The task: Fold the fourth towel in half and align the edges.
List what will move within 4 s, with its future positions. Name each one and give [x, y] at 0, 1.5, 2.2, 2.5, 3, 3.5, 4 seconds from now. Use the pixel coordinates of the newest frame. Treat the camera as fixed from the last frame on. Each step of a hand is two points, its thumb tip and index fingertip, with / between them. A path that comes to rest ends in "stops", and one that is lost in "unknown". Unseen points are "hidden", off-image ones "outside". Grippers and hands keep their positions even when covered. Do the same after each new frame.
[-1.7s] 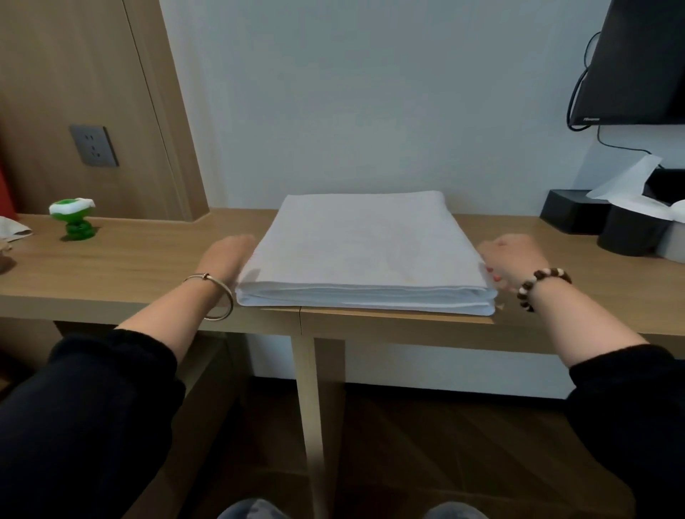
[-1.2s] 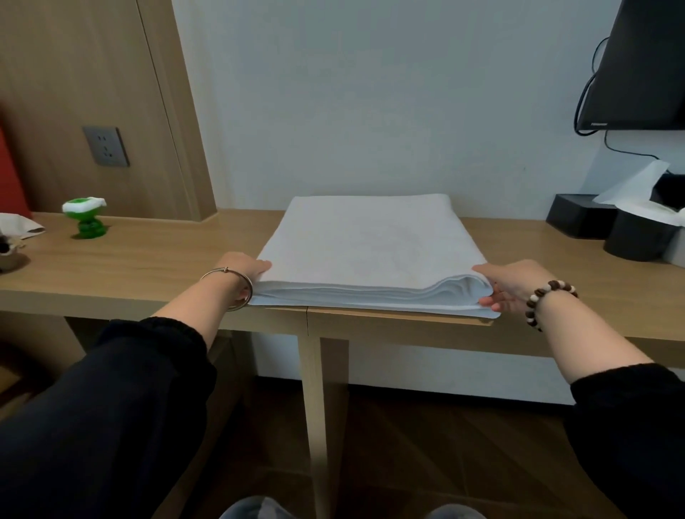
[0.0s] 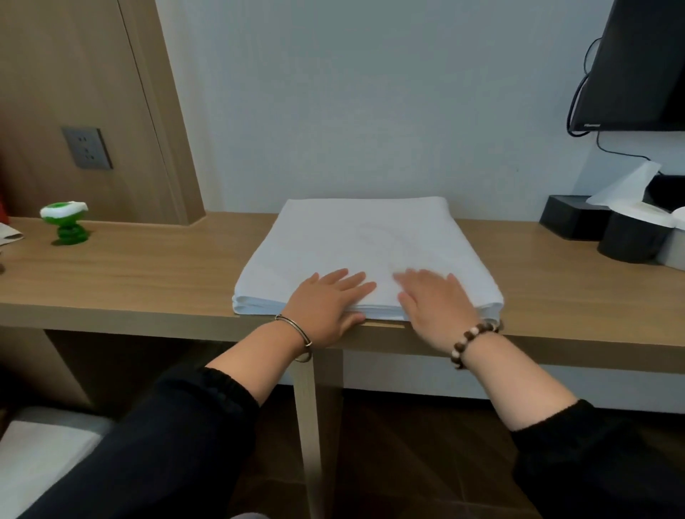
white folded towel: [367, 253] [369, 249] [372, 252] [372, 248] [374, 283] [386, 283] [381, 275]
left hand: [365, 310]/[376, 276] [311, 293]/[318, 282] [250, 276]/[243, 287] [244, 271]/[240, 277] [306, 264]/[286, 275] [297, 259]/[285, 250] [342, 277]/[331, 259]
right hand: [403, 285]/[396, 260] [368, 237]/[372, 254] [350, 269]/[352, 255] [377, 266]/[380, 254] [368, 276]/[373, 296] [383, 286]/[374, 266] [372, 274]/[366, 256]

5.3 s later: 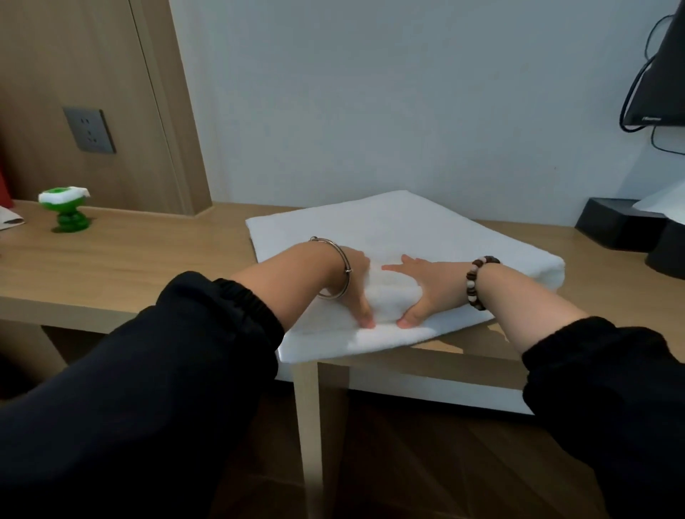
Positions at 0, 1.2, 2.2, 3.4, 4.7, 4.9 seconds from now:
white folded towel: [398, 261] [361, 249] [360, 251] [368, 251] [362, 269] [372, 268]
left hand: [375, 327]/[361, 276] [359, 260]/[356, 266] [383, 276]/[374, 267] [287, 293]/[291, 272] [358, 280]/[338, 295] [399, 287]/[392, 304]
right hand: [397, 325]/[382, 261] [398, 290]/[396, 286] [488, 260]/[484, 277] [425, 265]/[422, 252] [437, 278]/[452, 247] [468, 246]/[469, 240]

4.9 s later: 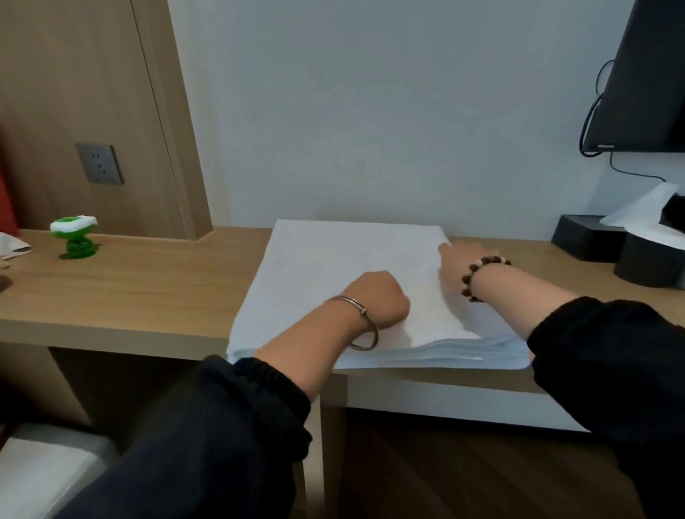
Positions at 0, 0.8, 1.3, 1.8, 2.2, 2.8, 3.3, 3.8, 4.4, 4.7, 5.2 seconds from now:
white folded towel: [366, 284] [374, 303] [379, 282] [384, 273] stops
left hand: [391, 299]/[386, 315] [343, 294]/[353, 284] [353, 279]/[361, 263] [364, 280]/[359, 268] [377, 308]/[379, 280] [350, 303]/[376, 282] [340, 297]/[347, 284] [330, 283]/[331, 283] [286, 304]/[303, 288] [254, 308]/[266, 293] [265, 323]/[263, 290]
right hand: [452, 262]/[452, 256] [416, 278]/[417, 272] [403, 282]/[403, 288] [422, 320]/[393, 292] [440, 307]/[429, 291] [462, 325]/[435, 308] [462, 301]/[450, 292] [462, 316]/[444, 298] [358, 288]/[359, 266] [390, 306]/[355, 281] [366, 305]/[358, 283]

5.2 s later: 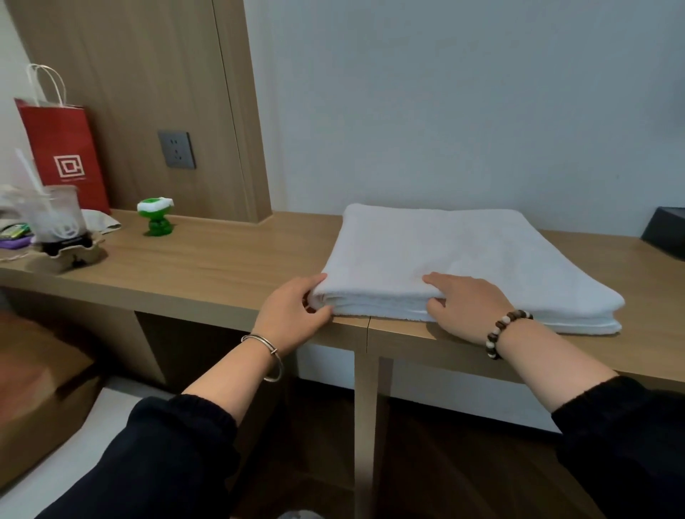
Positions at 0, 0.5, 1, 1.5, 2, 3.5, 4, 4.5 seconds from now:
white folded towel: [449, 260] [453, 261] [455, 260] [447, 261] [455, 296] [445, 299] [445, 276] [461, 222]
left hand: [328, 304]/[326, 272] [320, 299]/[336, 269] [350, 271]/[342, 287] [382, 277]/[388, 261] [388, 247]/[374, 241] [394, 232]/[394, 219] [395, 226]/[394, 216] [373, 176]/[386, 166]
right hand: [430, 294]/[420, 271] [421, 294]/[423, 272] [460, 270]/[469, 293] [511, 268]/[514, 269] [429, 275]/[447, 294] [495, 236]/[496, 223] [499, 233]/[508, 223] [539, 173]/[530, 157]

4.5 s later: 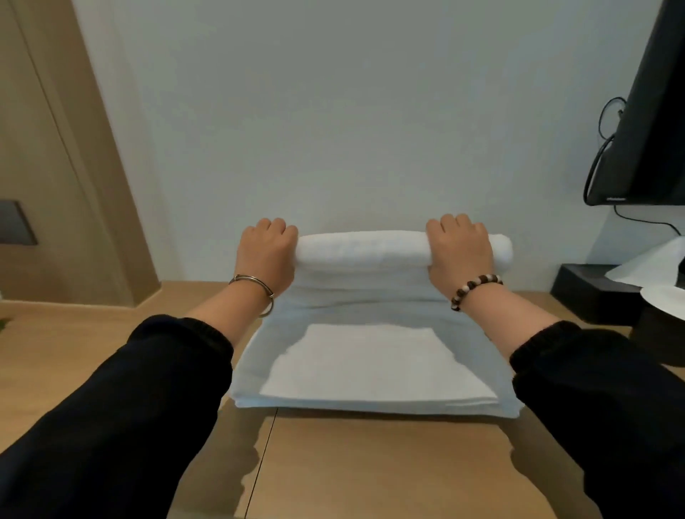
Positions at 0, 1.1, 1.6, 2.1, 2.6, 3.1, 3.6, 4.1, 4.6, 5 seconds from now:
white folded towel: [372, 316] [384, 346] [385, 347] [382, 352] [389, 355] [404, 338] stops
left hand: [266, 263]/[279, 251] [284, 381]/[291, 355] [280, 387]/[294, 357] [261, 382]/[285, 363] [271, 403]/[291, 373] [344, 419]/[336, 379] [267, 357]/[270, 331] [259, 349]/[273, 344] [289, 314]/[281, 340] [286, 323]/[286, 325]
right hand: [450, 256]/[439, 238] [459, 377]/[449, 342] [464, 368]/[455, 319] [455, 398]/[441, 352] [373, 298]/[378, 274] [349, 312]/[357, 290] [351, 315]/[353, 294] [351, 316]/[350, 297] [351, 316]/[352, 296] [345, 318]/[351, 297]

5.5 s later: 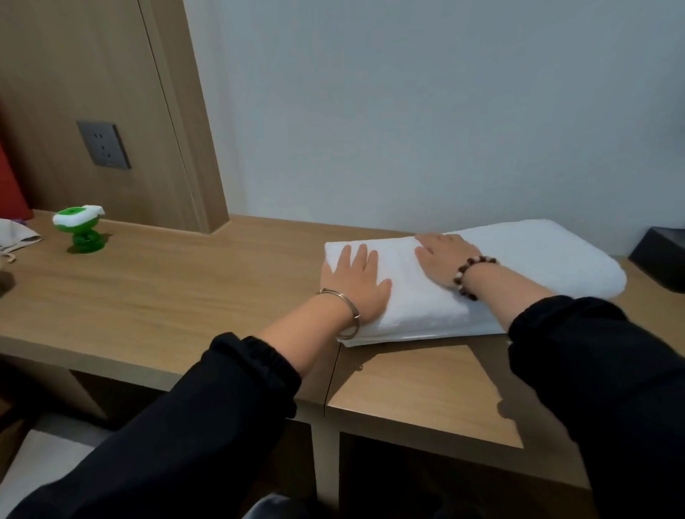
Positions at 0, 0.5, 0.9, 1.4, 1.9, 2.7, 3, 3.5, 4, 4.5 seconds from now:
white folded towel: [471, 276] [438, 295] [413, 304] [415, 285] [419, 286] [423, 289] [421, 289] [419, 286] [417, 284] [423, 286]
left hand: [384, 277]/[371, 249] [341, 251]/[342, 220] [464, 301]/[441, 274] [390, 267]/[385, 249] [427, 341]/[430, 283] [387, 344]/[374, 292] [396, 333]/[390, 318] [360, 315]/[364, 307] [412, 340]/[428, 288] [411, 349]/[424, 296]
right hand: [417, 245]/[417, 232] [472, 256]/[470, 247] [475, 279]/[463, 255] [478, 278]/[467, 279] [469, 332]/[487, 285] [474, 338]/[488, 296] [469, 333]/[488, 297] [473, 333]/[485, 296] [470, 330]/[481, 295] [486, 354]/[488, 297]

